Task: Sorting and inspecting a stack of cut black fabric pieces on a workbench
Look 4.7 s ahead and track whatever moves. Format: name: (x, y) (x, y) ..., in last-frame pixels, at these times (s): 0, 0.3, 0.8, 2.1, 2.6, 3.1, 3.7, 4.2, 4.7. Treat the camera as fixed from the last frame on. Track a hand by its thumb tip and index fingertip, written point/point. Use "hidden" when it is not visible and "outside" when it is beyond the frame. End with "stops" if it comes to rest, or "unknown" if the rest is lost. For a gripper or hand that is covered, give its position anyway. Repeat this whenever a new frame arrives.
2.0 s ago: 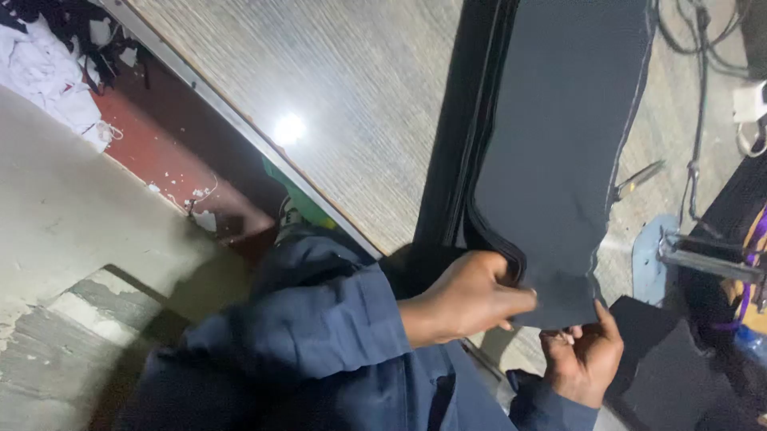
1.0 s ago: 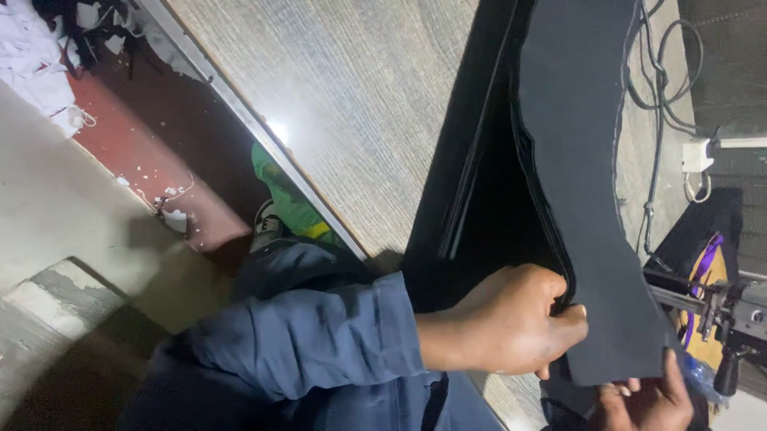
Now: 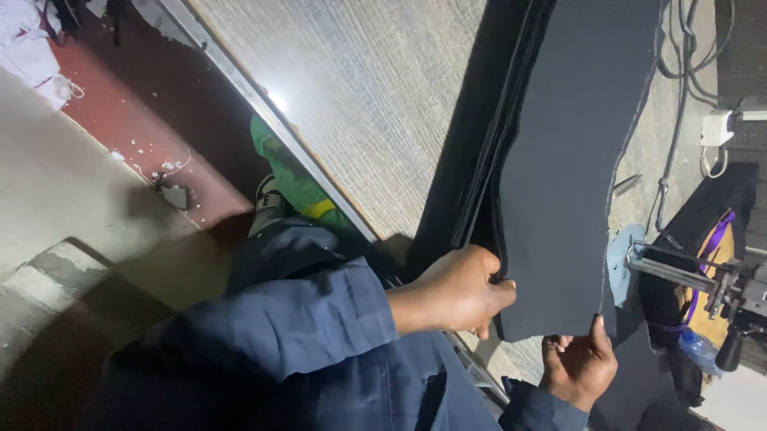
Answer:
stack of cut black fabric pieces: (566, 156) (563, 149) (555, 154) (553, 162) (554, 164) (556, 165) (560, 165) (568, 161) (572, 176)
left hand: (515, 287)/(486, 297) (502, 289)/(472, 300) (481, 280)/(444, 292) (463, 274)/(470, 239) (467, 274)/(475, 246) (475, 267)/(471, 227) (493, 250)/(486, 221) (549, 316)/(495, 321) (553, 322)/(495, 321)
right hand: (597, 317)/(587, 335) (588, 317)/(578, 320) (570, 309)/(560, 300) (563, 311)/(559, 313) (563, 308)/(555, 325) (564, 310)/(552, 317) (565, 310)/(562, 331) (555, 333)/(490, 340) (670, 320)/(655, 297)

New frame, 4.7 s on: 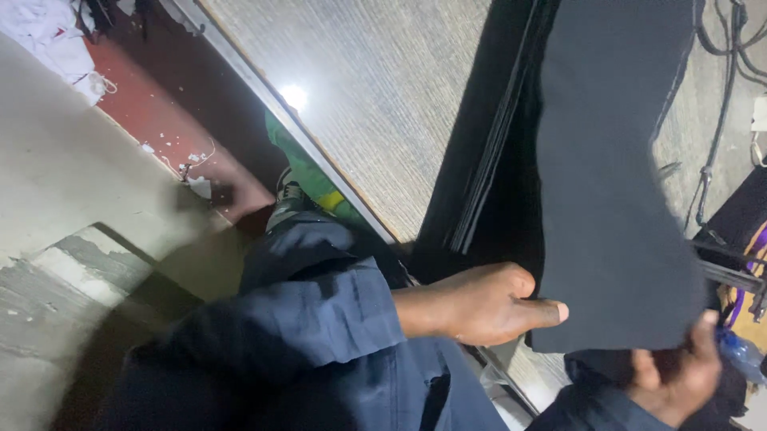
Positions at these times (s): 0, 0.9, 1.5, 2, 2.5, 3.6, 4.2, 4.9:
stack of cut black fabric pieces: (597, 156) (578, 149) (576, 148) (575, 149) (570, 148) (613, 142) (627, 143) (688, 147)
left hand: (566, 312)/(501, 309) (502, 282)/(451, 295) (480, 280)/(430, 288) (479, 250)/(458, 225) (488, 247)/(460, 258) (616, 272)/(553, 284) (685, 278)/(625, 308) (733, 301)/(663, 331)
right hand: (709, 317)/(692, 291) (623, 292)/(606, 293) (594, 288)/(587, 307) (601, 264)/(596, 258) (594, 255)/(574, 273) (608, 322)/(557, 314) (679, 329)/(691, 318) (757, 352)/outside

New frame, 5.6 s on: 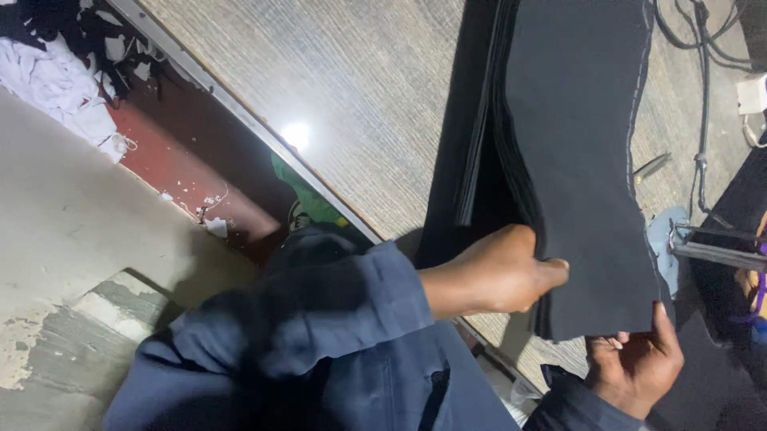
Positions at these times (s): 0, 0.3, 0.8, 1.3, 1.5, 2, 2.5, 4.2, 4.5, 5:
stack of cut black fabric pieces: (573, 150) (566, 160) (556, 161) (548, 172) (547, 175) (546, 171) (554, 173) (600, 122) (574, 145) (555, 157)
left hand: (568, 266)/(541, 286) (535, 265)/(510, 284) (507, 258)/(477, 267) (485, 280)/(439, 282) (475, 277)/(435, 294) (468, 250)/(450, 224) (517, 283)/(469, 280) (653, 299)/(610, 301) (579, 294)/(537, 286) (514, 294)/(493, 286)
right hand: (659, 305)/(648, 289) (644, 305)/(636, 292) (610, 299)/(603, 285) (589, 291)/(583, 296) (586, 293)/(586, 305) (578, 288)/(574, 287) (584, 282)/(578, 286) (659, 332)/(698, 309) (650, 308)/(638, 305) (569, 309)/(584, 293)

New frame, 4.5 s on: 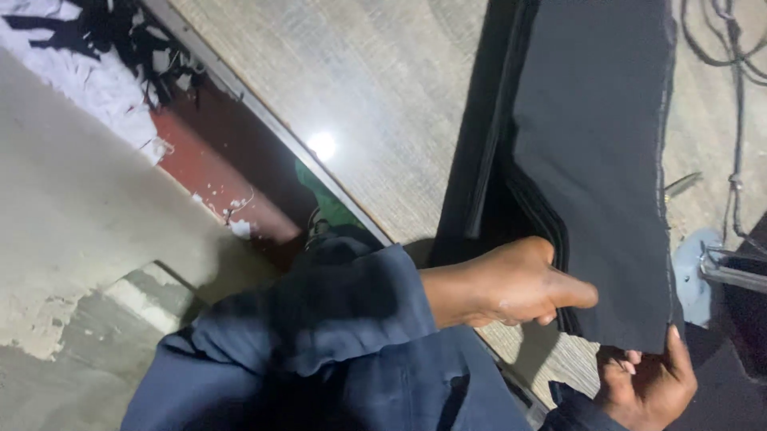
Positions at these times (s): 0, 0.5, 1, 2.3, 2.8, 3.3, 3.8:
stack of cut black fabric pieces: (590, 156) (571, 168) (563, 182) (560, 171) (563, 157) (566, 151) (566, 137)
left hand: (586, 299)/(544, 289) (523, 299)/(501, 291) (503, 296)/(481, 283) (495, 213)/(471, 185) (495, 206)/(485, 160) (500, 190)/(498, 136) (503, 189)/(479, 172)
right hand: (671, 327)/(658, 324) (585, 325)/(601, 310) (605, 311)/(613, 349) (610, 255)/(589, 275) (610, 255)/(591, 282) (609, 256)/(598, 280) (609, 257)/(587, 277)

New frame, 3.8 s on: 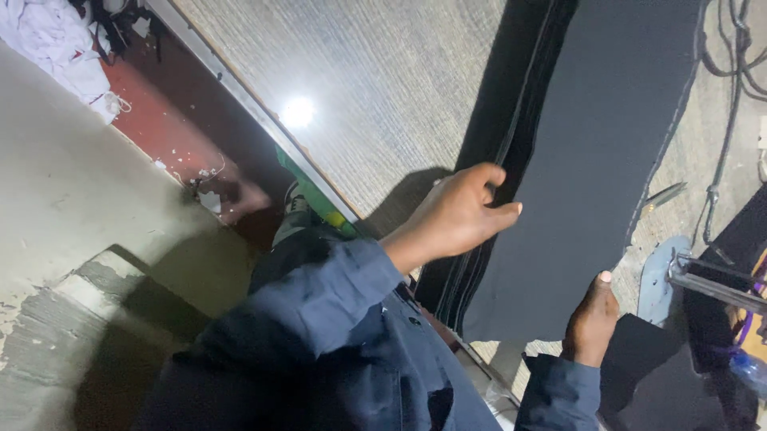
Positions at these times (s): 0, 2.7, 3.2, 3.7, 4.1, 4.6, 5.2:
stack of cut black fabric pieces: (587, 156) (728, 92) (741, 130) (666, 163) (643, 183) (613, 189) (602, 202)
left hand: (521, 213)/(496, 190) outside/(750, 360) outside/(751, 413) outside/(702, 410) (719, 379)/(629, 385) (643, 352)/(582, 373) (582, 332)/(538, 346)

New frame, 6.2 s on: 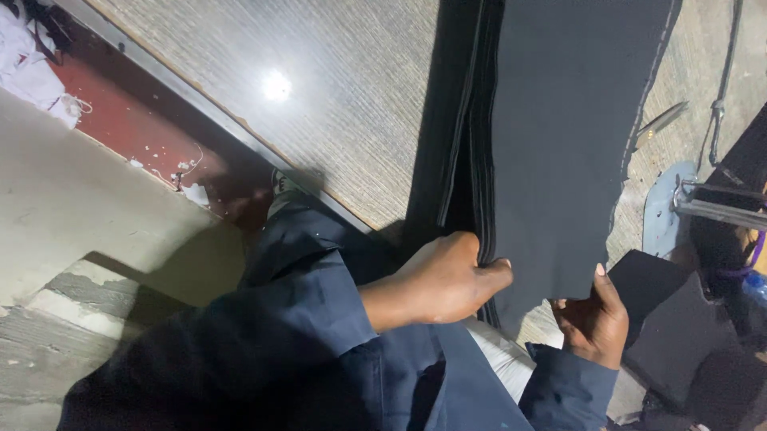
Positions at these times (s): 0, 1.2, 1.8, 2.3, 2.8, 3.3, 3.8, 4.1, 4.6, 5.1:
stack of cut black fabric pieces: (561, 144) (549, 147) (533, 160) (541, 168) (551, 136) (553, 134) (556, 122) (557, 122) (563, 114) (594, 113)
left hand: (511, 265)/(467, 287) (456, 280)/(416, 298) (444, 280)/(418, 299) (439, 278)/(410, 293) (428, 253)/(412, 222) (430, 243)/(419, 194) (436, 232)/(434, 190) (438, 233)/(439, 199) (492, 282)/(457, 293) (613, 339)/(599, 317)
right hand: (595, 268)/(586, 251) (585, 268)/(574, 266) (536, 291)/(541, 260) (550, 284)/(548, 265) (546, 303)/(549, 280) (546, 303)/(549, 278) (567, 257)/(556, 252) (568, 259)/(557, 254) (595, 273)/(576, 267) (579, 365)/(613, 347)

